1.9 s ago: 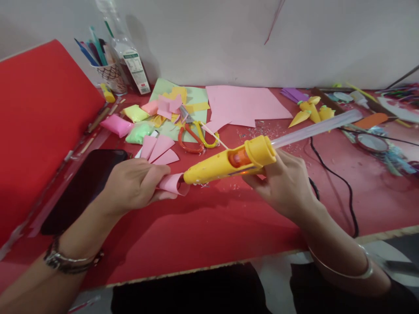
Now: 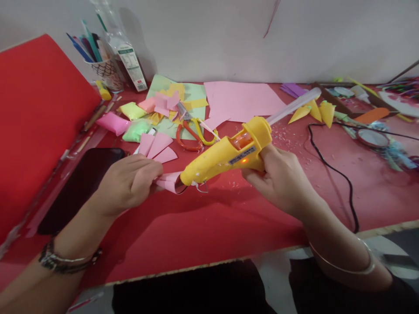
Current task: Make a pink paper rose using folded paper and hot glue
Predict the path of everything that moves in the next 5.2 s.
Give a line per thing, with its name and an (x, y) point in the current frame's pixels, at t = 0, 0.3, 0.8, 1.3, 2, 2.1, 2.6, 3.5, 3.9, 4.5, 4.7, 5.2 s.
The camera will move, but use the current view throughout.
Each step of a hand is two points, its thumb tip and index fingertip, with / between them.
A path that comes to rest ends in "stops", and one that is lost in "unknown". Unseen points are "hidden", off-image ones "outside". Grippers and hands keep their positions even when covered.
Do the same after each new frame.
yellow hot glue gun: (234, 154) (233, 153) (238, 152) (247, 154) (241, 156) (240, 156) (237, 158) (232, 152) (240, 152) (255, 150) (258, 151) (258, 156)
left hand: (165, 173)/(156, 181) (150, 168)/(155, 185) (155, 170)/(156, 184) (167, 178)/(158, 178) (169, 180)/(162, 177) (169, 180)/(161, 178) (168, 176)/(167, 175) (177, 174)/(170, 168) (182, 193)/(177, 167) (169, 185)/(174, 176) (172, 187)/(169, 179) (173, 186)/(164, 178)
right hand: (249, 166)/(245, 164) (246, 167)/(241, 161) (229, 169)/(241, 151) (239, 162)/(244, 148) (245, 163)/(246, 159) (245, 164)/(246, 161) (243, 165)/(243, 162) (243, 164)/(239, 157) (242, 164)/(244, 153) (246, 161)/(254, 152) (248, 161)/(255, 152) (244, 161)/(251, 153)

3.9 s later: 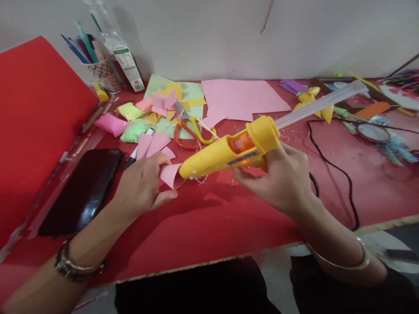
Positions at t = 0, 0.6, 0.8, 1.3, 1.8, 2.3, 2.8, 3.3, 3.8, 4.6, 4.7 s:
yellow hot glue gun: (237, 150) (252, 148) (255, 150) (255, 154) (250, 154) (244, 148) (241, 149) (245, 151) (239, 148) (244, 125) (250, 120)
pink paper cone: (170, 175) (171, 176) (171, 178) (169, 177) (166, 176) (169, 178) (170, 178) (168, 174) (173, 176) (159, 156) (147, 156)
left hand: (180, 193)/(175, 167) (167, 185)/(172, 176) (170, 187)/(167, 179) (170, 185)/(162, 178) (171, 178)/(159, 176) (170, 175)/(162, 175) (167, 170)/(163, 174) (169, 171)/(158, 173) (164, 166)/(165, 170) (157, 160)/(150, 156) (150, 161)/(146, 159)
right hand: (240, 163)/(241, 151) (243, 159)/(251, 150) (245, 159)/(252, 150) (241, 159)/(249, 151) (251, 156)/(255, 161) (248, 161)/(244, 154) (236, 165)/(244, 153) (243, 161)/(247, 153) (242, 163)/(239, 151) (240, 147)/(246, 137) (247, 142)/(252, 133)

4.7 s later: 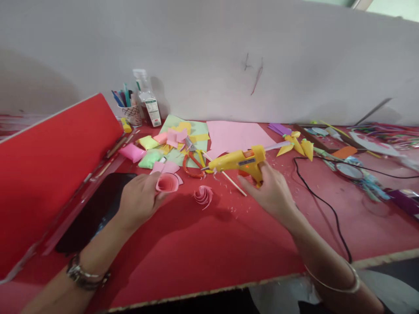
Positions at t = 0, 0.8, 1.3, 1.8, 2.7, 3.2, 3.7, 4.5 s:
yellow hot glue gun: (244, 161) (291, 164) (277, 169) stops
pink paper cone: (167, 182) (163, 212) (180, 197) (179, 197) (178, 194) stops
rolled pink paper rosebud: (203, 196) (203, 196) (203, 196) (204, 197) (203, 195) (203, 195) (202, 195) (216, 192)
left hand: (171, 187)/(164, 184) (161, 198)/(167, 205) (179, 205)/(178, 195) (178, 207)/(175, 194) (176, 203)/(173, 192) stops
right hand: (243, 175)/(247, 168) (289, 175)/(295, 178) (250, 207)/(244, 187) (206, 209)/(191, 188) (203, 203)/(196, 193) (206, 205)/(192, 196) (205, 204)/(197, 199) (213, 197)/(208, 193)

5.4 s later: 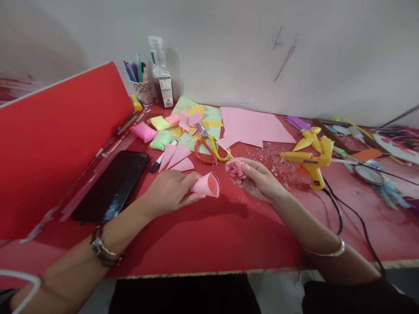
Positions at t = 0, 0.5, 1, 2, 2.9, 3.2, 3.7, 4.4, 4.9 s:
rolled pink paper rosebud: (236, 170) (231, 173) (227, 178) (226, 181) (228, 185) (228, 186) (226, 187) (223, 192) (224, 192)
left hand: (207, 195)/(196, 182) (207, 192)/(194, 187) (208, 192)/(195, 188) (210, 195)/(197, 189) (211, 195)/(197, 188) (211, 195)/(199, 188) (207, 191)/(199, 192) (205, 194)/(201, 195) (207, 194)/(206, 192)
right hand: (241, 165)/(230, 166) (235, 168)/(224, 168) (227, 175)/(217, 171) (223, 184)/(220, 183) (223, 189)/(221, 189) (223, 188)/(221, 189) (221, 190)/(219, 188) (221, 197)/(215, 192) (220, 196)/(217, 193)

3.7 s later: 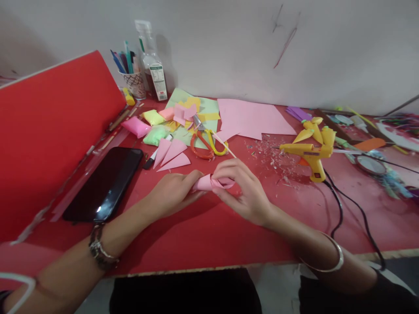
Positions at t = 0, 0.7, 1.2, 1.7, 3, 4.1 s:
pink paper cone: (204, 183) (203, 187) (204, 187) (206, 186) (206, 186) (217, 177)
rolled pink paper rosebud: (221, 182) (218, 187) (219, 188) (222, 184) (216, 189) (207, 176)
left hand: (203, 186)/(195, 188) (201, 190)/(197, 191) (203, 189)/(202, 188) (202, 189)/(199, 191) (208, 190)/(209, 186) (210, 200)/(208, 180)
right hand: (216, 186)/(213, 184) (216, 193)/(210, 188) (215, 192)/(211, 189) (218, 185)/(215, 187) (208, 200)/(209, 180) (216, 188)/(212, 173)

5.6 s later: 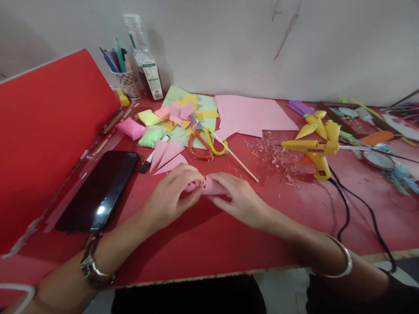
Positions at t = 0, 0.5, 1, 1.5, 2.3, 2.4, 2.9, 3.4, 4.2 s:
rolled pink paper rosebud: (196, 184) (196, 183) (195, 186) (195, 186) (194, 190) (194, 190) (192, 192) (194, 190) (195, 189)
left hand: (201, 184)/(204, 185) (199, 184)/(204, 179) (200, 187)/(202, 186) (201, 188)/(204, 186) (199, 188)/(201, 193) (199, 189)/(201, 194) (198, 190)/(202, 194) (199, 190)/(205, 188) (198, 189)/(204, 181)
right hand: (214, 196)/(204, 185) (212, 195)/(205, 175) (212, 195)/(205, 181) (213, 195)/(206, 180) (212, 197)/(206, 183) (212, 198)/(206, 184) stops

